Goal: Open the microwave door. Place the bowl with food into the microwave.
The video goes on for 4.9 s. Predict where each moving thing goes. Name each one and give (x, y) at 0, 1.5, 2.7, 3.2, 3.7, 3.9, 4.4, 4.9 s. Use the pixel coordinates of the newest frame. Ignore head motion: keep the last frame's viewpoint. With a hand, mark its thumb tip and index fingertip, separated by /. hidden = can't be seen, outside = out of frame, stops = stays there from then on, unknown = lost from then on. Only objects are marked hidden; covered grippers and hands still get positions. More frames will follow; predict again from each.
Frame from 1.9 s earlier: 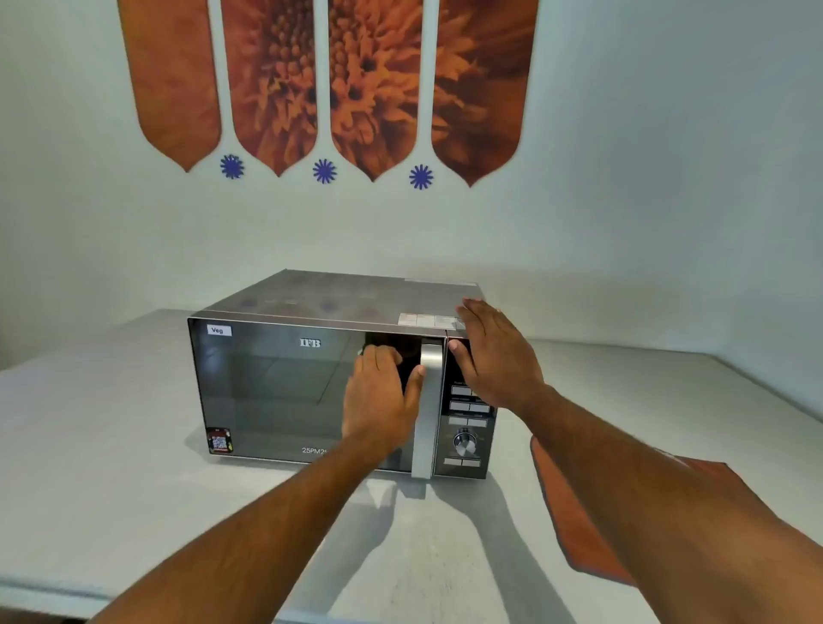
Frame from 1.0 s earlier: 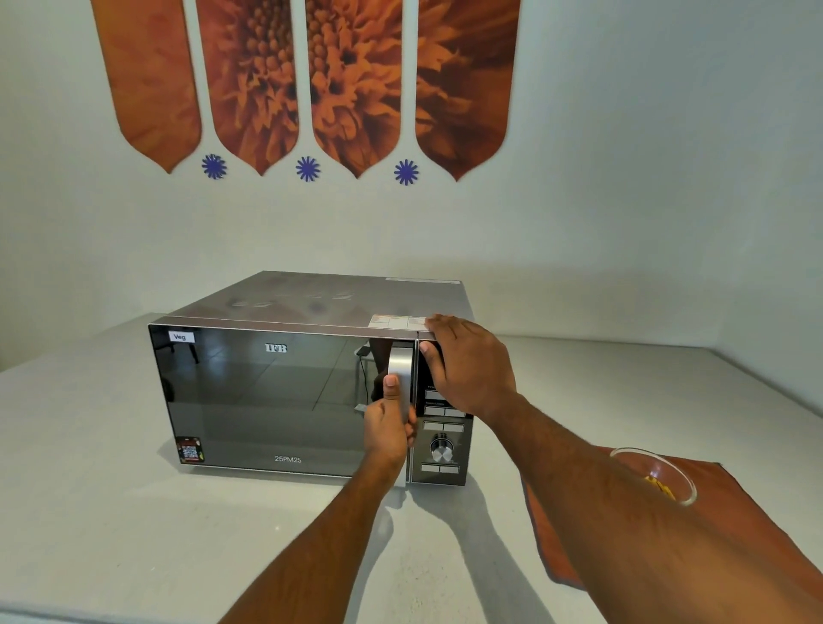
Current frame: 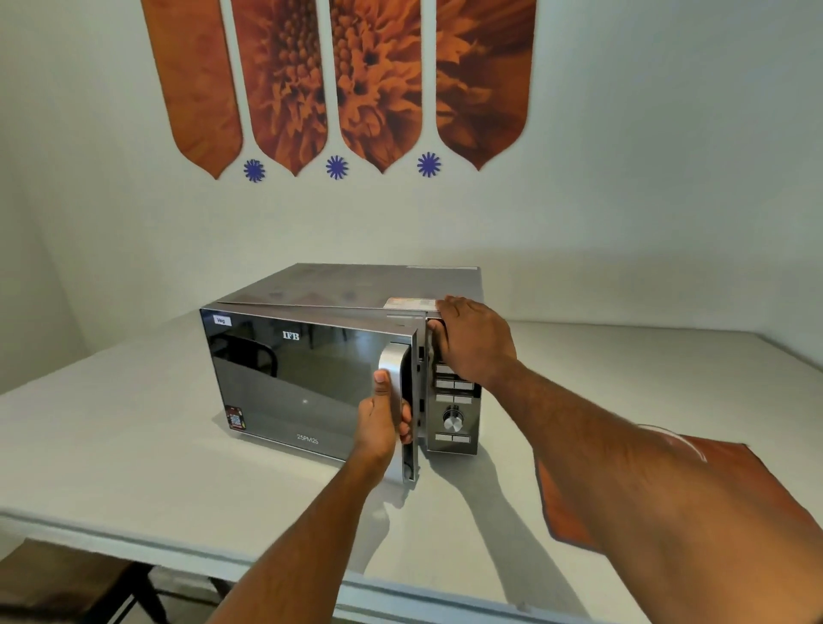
microwave door: (306, 389) (199, 470) (85, 460) (75, 463) stops
left hand: (384, 372)/(408, 412) (188, 441)/(182, 409) (96, 453)/outside (133, 447)/(10, 397) (359, 419)/(310, 362) (445, 426)/(400, 365) (598, 425)/(548, 369) (653, 437)/(616, 410)
right hand: (434, 321)/(443, 305) (435, 343)/(450, 310) (438, 348)/(451, 310) (429, 364)/(446, 314) (481, 401)/(498, 356) (542, 420)/(559, 377) (648, 424)/(667, 397) (676, 433)/(676, 418)

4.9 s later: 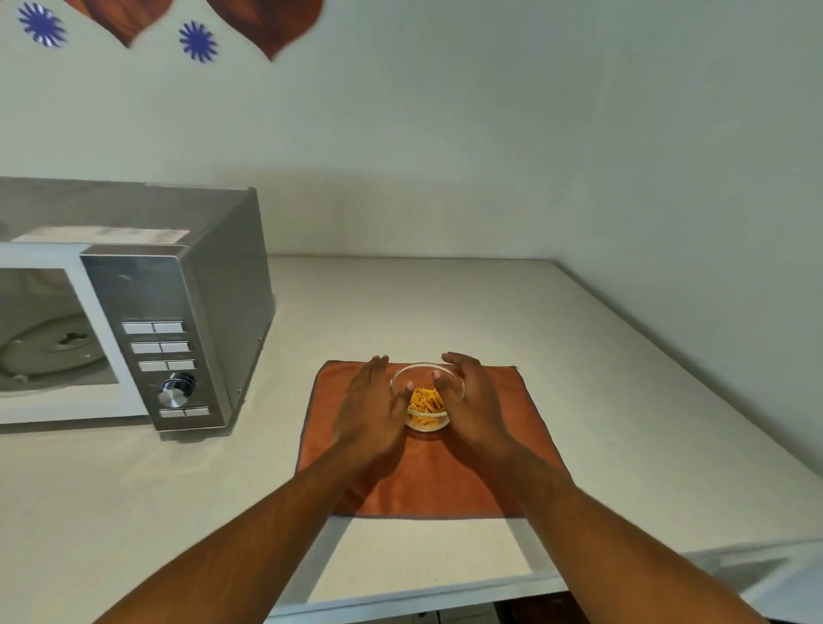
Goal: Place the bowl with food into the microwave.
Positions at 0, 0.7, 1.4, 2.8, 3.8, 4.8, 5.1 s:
glass bowl with food: (427, 399) (426, 398) (346, 421) outside (28, 330) (57, 323) (59, 324)
left hand: (410, 380)/(385, 353) (396, 386)/(409, 371) (315, 393)/(324, 373) outside (3, 309)/(28, 304) (29, 305)/(43, 302) (23, 304)/(47, 304)
right hand: (438, 371)/(443, 354) (431, 379)/(435, 369) (345, 403)/(351, 381) outside (73, 308)/(70, 304) (99, 301)/(92, 301) (100, 299)/(91, 303)

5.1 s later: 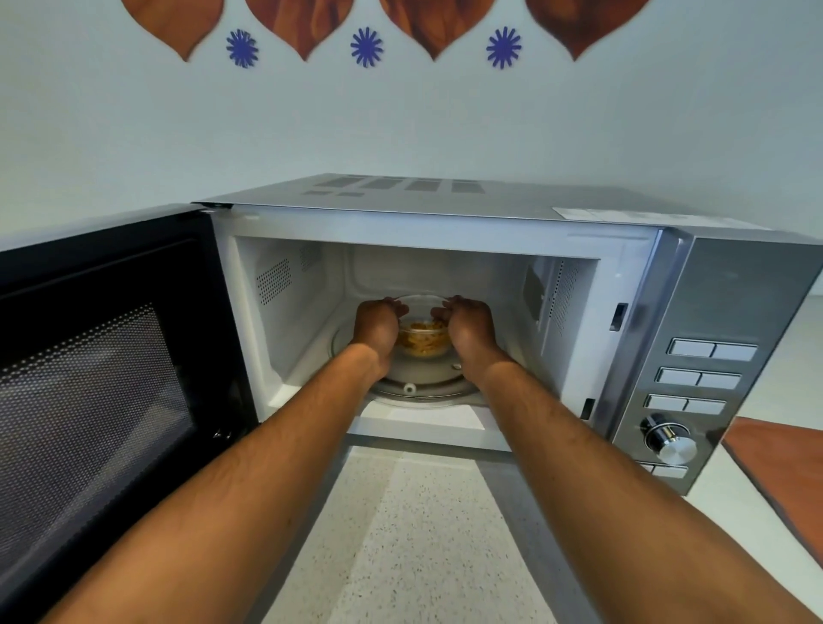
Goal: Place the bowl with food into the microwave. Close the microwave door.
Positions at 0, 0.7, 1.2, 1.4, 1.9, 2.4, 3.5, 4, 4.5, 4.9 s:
microwave door: (90, 412) (90, 412) (90, 412) (90, 412) (90, 412) (90, 412) (221, 511) (334, 435) (350, 388) (361, 367)
left hand: (390, 304)/(411, 306) (387, 304)/(382, 315) (383, 362)/(364, 347) (367, 390)/(341, 366) (292, 531)/(234, 399) unknown
right hand: (452, 305)/(435, 309) (455, 297)/(470, 301) (444, 353)/(460, 329) (442, 371)/(465, 336) (504, 463)/(535, 360) (717, 371)/(753, 235) (713, 362)/(745, 227) (718, 363)/(743, 228) (768, 319)/(746, 234) (740, 327)/(738, 237)

